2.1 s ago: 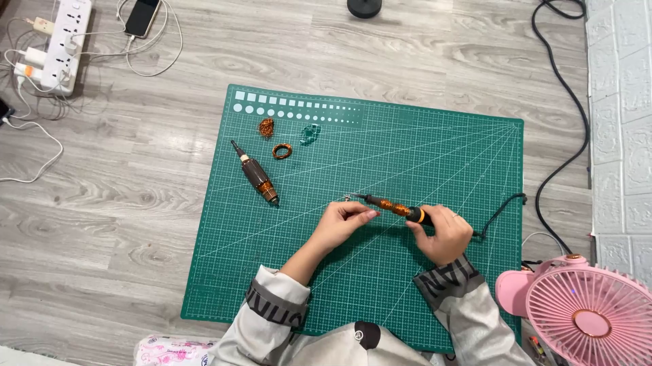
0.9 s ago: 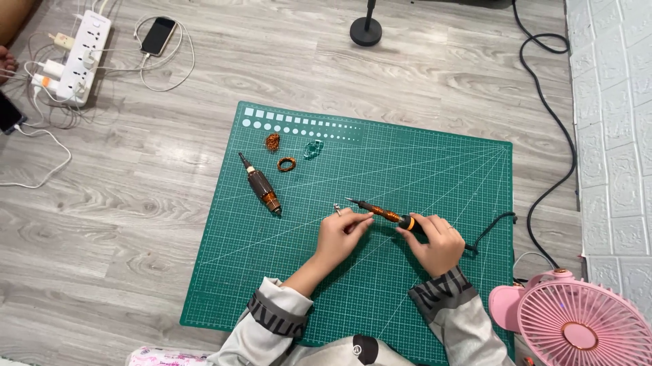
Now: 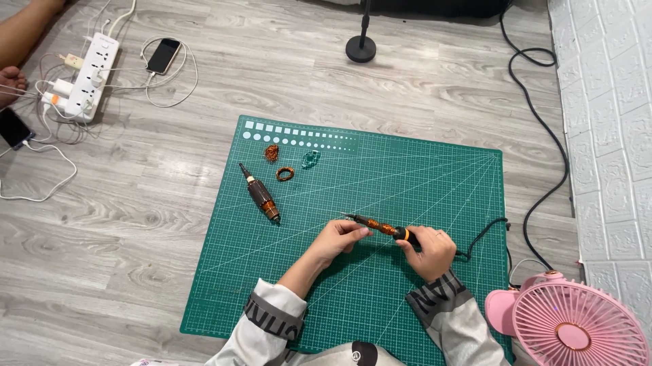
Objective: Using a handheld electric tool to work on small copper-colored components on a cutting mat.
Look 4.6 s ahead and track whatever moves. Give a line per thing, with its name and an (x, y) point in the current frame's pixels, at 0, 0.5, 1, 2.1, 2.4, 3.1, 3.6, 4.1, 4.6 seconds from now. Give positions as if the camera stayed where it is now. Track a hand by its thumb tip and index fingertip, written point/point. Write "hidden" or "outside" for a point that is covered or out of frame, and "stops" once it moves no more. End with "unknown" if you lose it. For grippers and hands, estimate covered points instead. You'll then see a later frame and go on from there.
black and orange soldering iron wrapped in copper wire: (393, 231) (384, 263) (384, 234) (393, 241) (393, 226) (409, 228) (393, 246) (386, 231) (403, 220)
left hand: (369, 231)/(369, 235) (348, 268)/(352, 267) (366, 237)/(364, 233) (367, 220)/(362, 221) (377, 228)/(374, 227) (375, 220)/(374, 229) (365, 234)/(364, 235) (373, 227)/(366, 226) (372, 218)/(372, 219)
right hand: (395, 242)/(406, 230) (389, 270)/(396, 252) (397, 245)/(397, 230) (407, 244)/(408, 230) (411, 234)/(410, 220) (415, 229)/(426, 229) (399, 250)/(412, 237) (396, 238)/(405, 226) (403, 230)/(418, 224)

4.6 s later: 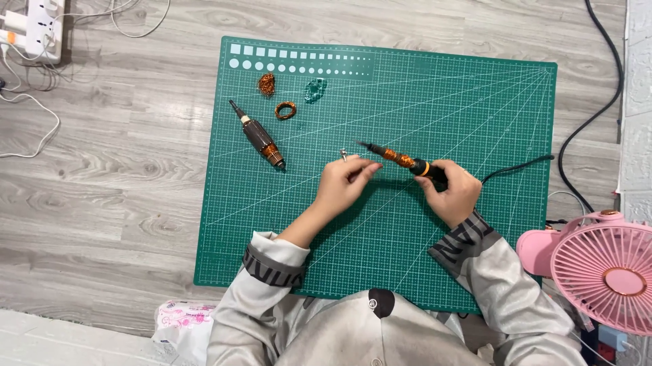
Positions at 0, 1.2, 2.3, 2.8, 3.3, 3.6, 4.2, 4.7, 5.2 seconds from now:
black and orange soldering iron wrapped in copper wire: (413, 164) (397, 176) (420, 171) (415, 181) (395, 185) (406, 173) (433, 166) (396, 192) (420, 158)
left hand: (376, 166)/(377, 167) (370, 168)/(364, 166) (374, 167)/(369, 174) (360, 163)/(352, 169) (363, 173)/(352, 171) (380, 188)/(379, 186) (377, 164)/(379, 170) (354, 166)/(351, 163) (374, 169)/(376, 165)
right hand: (413, 176)/(431, 167) (409, 180)/(415, 165) (426, 182)/(437, 169) (418, 191)/(432, 173) (409, 191)/(418, 176) (416, 180)/(428, 167) (433, 178)/(444, 167) (408, 198)/(417, 180) (425, 172)/(434, 156)

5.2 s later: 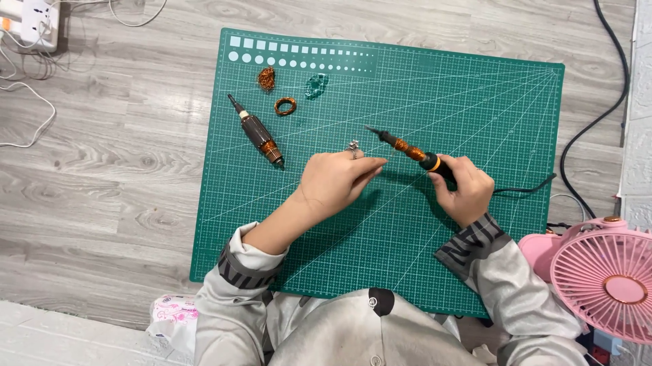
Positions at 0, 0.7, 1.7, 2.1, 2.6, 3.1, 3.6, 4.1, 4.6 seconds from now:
black and orange soldering iron wrapped in copper wire: (424, 158) (414, 179) (425, 157) (429, 158) (453, 150) (448, 156) (425, 192) (390, 208) (414, 172)
left hand: (376, 169)/(379, 165) (371, 160)/(374, 162) (386, 178)/(388, 151) (396, 174)/(398, 163) (404, 180)/(412, 191) (408, 211)/(418, 240) (348, 184)/(349, 202) (346, 171)/(325, 179) (374, 225)/(357, 234)
right hand: (428, 172)/(437, 156) (420, 188)/(429, 168) (429, 167)/(445, 154) (431, 170)/(448, 155) (455, 166)/(466, 154) (448, 172)/(460, 157) (434, 208)/(436, 185) (406, 214)/(413, 195) (420, 187)/(432, 172)

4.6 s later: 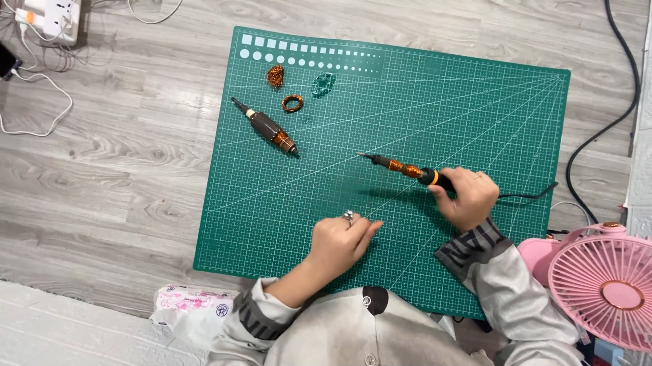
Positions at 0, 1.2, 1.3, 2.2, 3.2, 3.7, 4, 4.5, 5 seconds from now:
black and orange soldering iron wrapped in copper wire: (421, 174) (551, 142) (543, 145) (517, 155) (465, 168) (435, 172) (428, 171) (429, 166) (435, 175)
motor armature with copper windings: (266, 127) (266, 127) (266, 127) (244, 148) (250, 152) stops
left hand: (379, 224)/(362, 232) (297, 196)/(289, 205) (292, 196)/(286, 204) (264, 143)/(247, 126) (429, 204)/(439, 196) (403, 172)/(425, 189) (396, 171)/(407, 188) (393, 181)/(394, 191) (395, 176)/(398, 183)
right hand: (426, 189)/(439, 174) (546, 168)/(525, 158) (538, 169)/(519, 159) (522, 178)/(498, 164) (466, 189)/(473, 170) (437, 189)/(455, 170) (433, 186)/(451, 167) (435, 179)/(453, 159) (445, 189)/(452, 172)

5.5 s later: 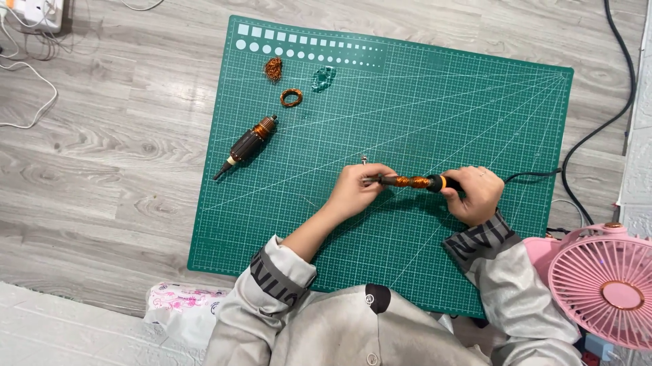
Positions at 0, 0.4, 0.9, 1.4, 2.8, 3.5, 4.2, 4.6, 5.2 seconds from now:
black and orange soldering iron wrapped in copper wire: (428, 183) (440, 171) (430, 163) (450, 159) (430, 168) (433, 167) (422, 211) (410, 206) (436, 168)
left hand: (387, 182)/(396, 176) (403, 189)/(404, 199) (415, 203)/(418, 210) (405, 190)/(409, 200) (391, 177)/(393, 170) (394, 174)/(392, 177) (382, 210)/(381, 207) (378, 203)/(376, 198) (393, 173)/(397, 171)
right hand: (440, 192)/(442, 175) (449, 185)/(457, 166) (435, 176)/(453, 159) (457, 174)/(467, 159) (436, 178)/(452, 164) (440, 178)/(455, 163) (433, 202)/(446, 194) (417, 209)/(438, 192) (432, 178)/(459, 167)

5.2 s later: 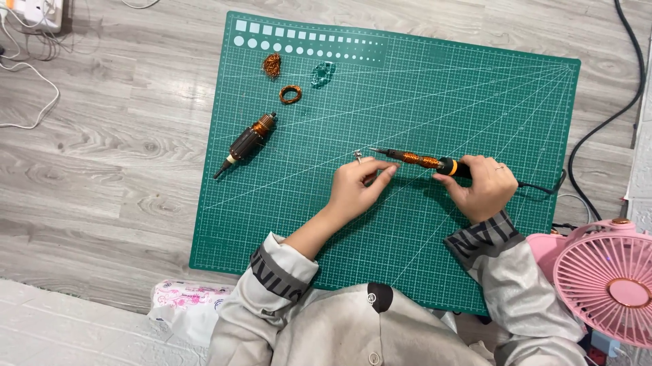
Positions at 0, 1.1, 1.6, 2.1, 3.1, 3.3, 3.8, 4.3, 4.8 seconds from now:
black and orange soldering iron wrapped in copper wire: (438, 164) (438, 173) (440, 184) (440, 181) (410, 208) (415, 185) (429, 172) stops
left hand: (393, 170)/(397, 168) (398, 179)/(403, 171) (405, 191)/(413, 178) (404, 184)/(412, 170) (374, 202)/(371, 199) (386, 181)/(381, 180) (397, 174)/(397, 172) stops
right hand: (433, 174)/(461, 162) (435, 184)/(458, 168) (439, 195)/(455, 174) (440, 192)/(457, 172) (414, 212)/(430, 194) (418, 192)/(439, 178) (426, 178)/(452, 166) stops

